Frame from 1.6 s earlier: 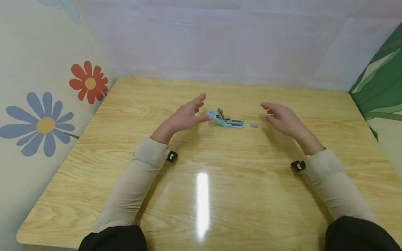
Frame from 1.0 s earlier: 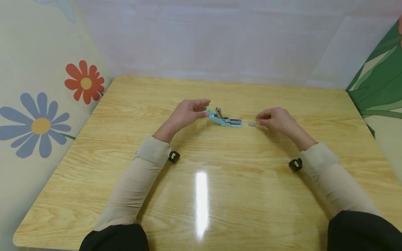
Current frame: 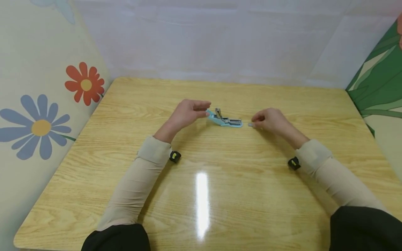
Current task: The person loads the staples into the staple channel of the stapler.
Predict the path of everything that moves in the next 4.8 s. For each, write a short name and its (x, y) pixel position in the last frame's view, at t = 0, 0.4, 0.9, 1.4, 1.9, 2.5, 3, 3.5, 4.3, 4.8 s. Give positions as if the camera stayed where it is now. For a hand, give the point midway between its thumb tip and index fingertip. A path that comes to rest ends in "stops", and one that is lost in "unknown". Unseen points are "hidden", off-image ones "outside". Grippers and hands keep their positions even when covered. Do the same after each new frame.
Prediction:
small strip of metal staples: (252, 125) (251, 125) (251, 125) (251, 124) (252, 120) (253, 113) (251, 109) (243, 110) (238, 110) (238, 113)
right hand: (239, 123) (238, 123) (237, 124) (237, 124) (240, 119) (239, 114) (237, 111) (230, 111) (225, 112) (224, 114)

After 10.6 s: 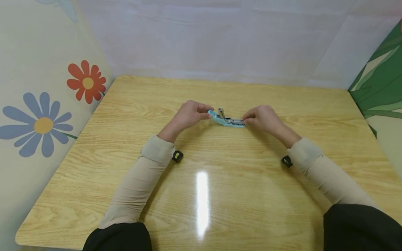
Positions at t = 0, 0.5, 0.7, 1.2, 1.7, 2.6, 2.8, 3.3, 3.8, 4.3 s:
light blue stapler: (226, 121) (227, 120) (228, 120) (230, 119) stops
left hand: (201, 112) (203, 111) (207, 108) (215, 110) (216, 115) stops

